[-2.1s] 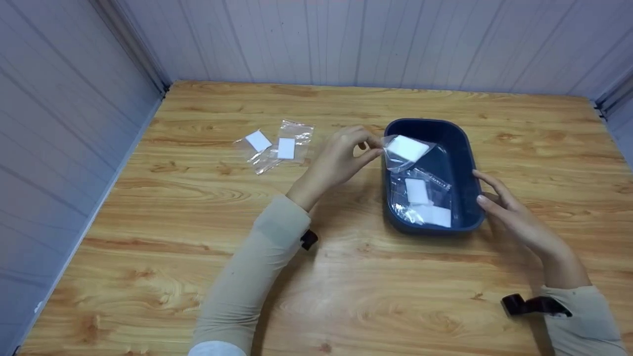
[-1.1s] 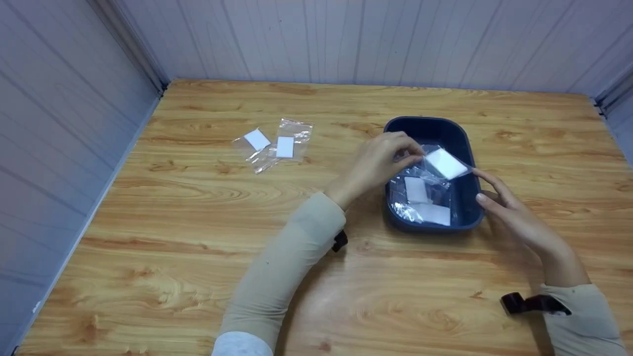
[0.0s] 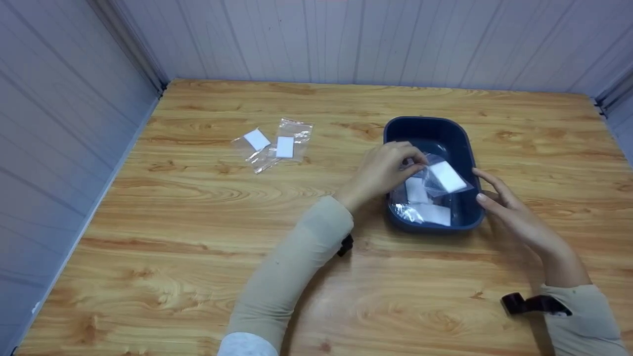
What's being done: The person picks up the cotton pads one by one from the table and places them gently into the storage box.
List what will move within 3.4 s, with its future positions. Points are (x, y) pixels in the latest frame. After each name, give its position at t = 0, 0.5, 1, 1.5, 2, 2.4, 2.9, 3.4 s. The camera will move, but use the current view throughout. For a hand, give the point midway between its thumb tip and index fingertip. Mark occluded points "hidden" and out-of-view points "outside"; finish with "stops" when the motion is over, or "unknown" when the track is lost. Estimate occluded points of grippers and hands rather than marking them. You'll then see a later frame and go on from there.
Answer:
cotton pad in clear bag: (445, 177) (434, 191) stops
left hand: (422, 164) (419, 163) (399, 157) (373, 147) (347, 147) (330, 147) (313, 147) (309, 148)

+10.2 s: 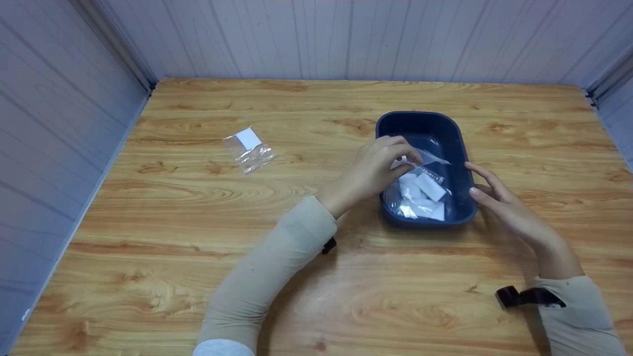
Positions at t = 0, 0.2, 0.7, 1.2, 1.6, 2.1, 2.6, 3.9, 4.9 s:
left hand: (414, 163) (415, 166) (421, 162) (425, 160) (421, 160) (402, 158) (374, 155) (307, 163) (273, 159)

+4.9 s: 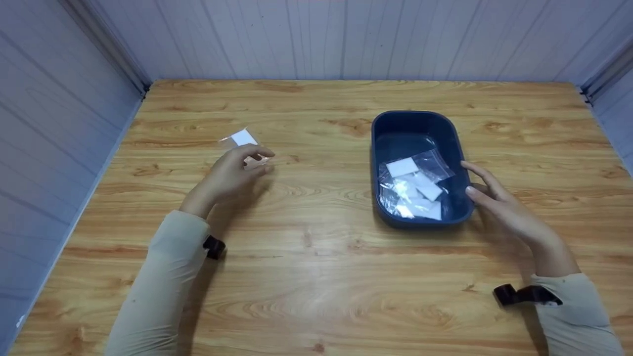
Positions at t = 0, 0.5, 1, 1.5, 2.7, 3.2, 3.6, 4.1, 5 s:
cotton pad in clear bag: (243, 141) (243, 141) (243, 141) (248, 144) (249, 143) (251, 146) (256, 146) (263, 142) (297, 132)
left hand: (268, 160) (255, 164) (255, 166) (254, 161) (250, 155) (249, 156) (251, 151) (257, 145) (288, 135)

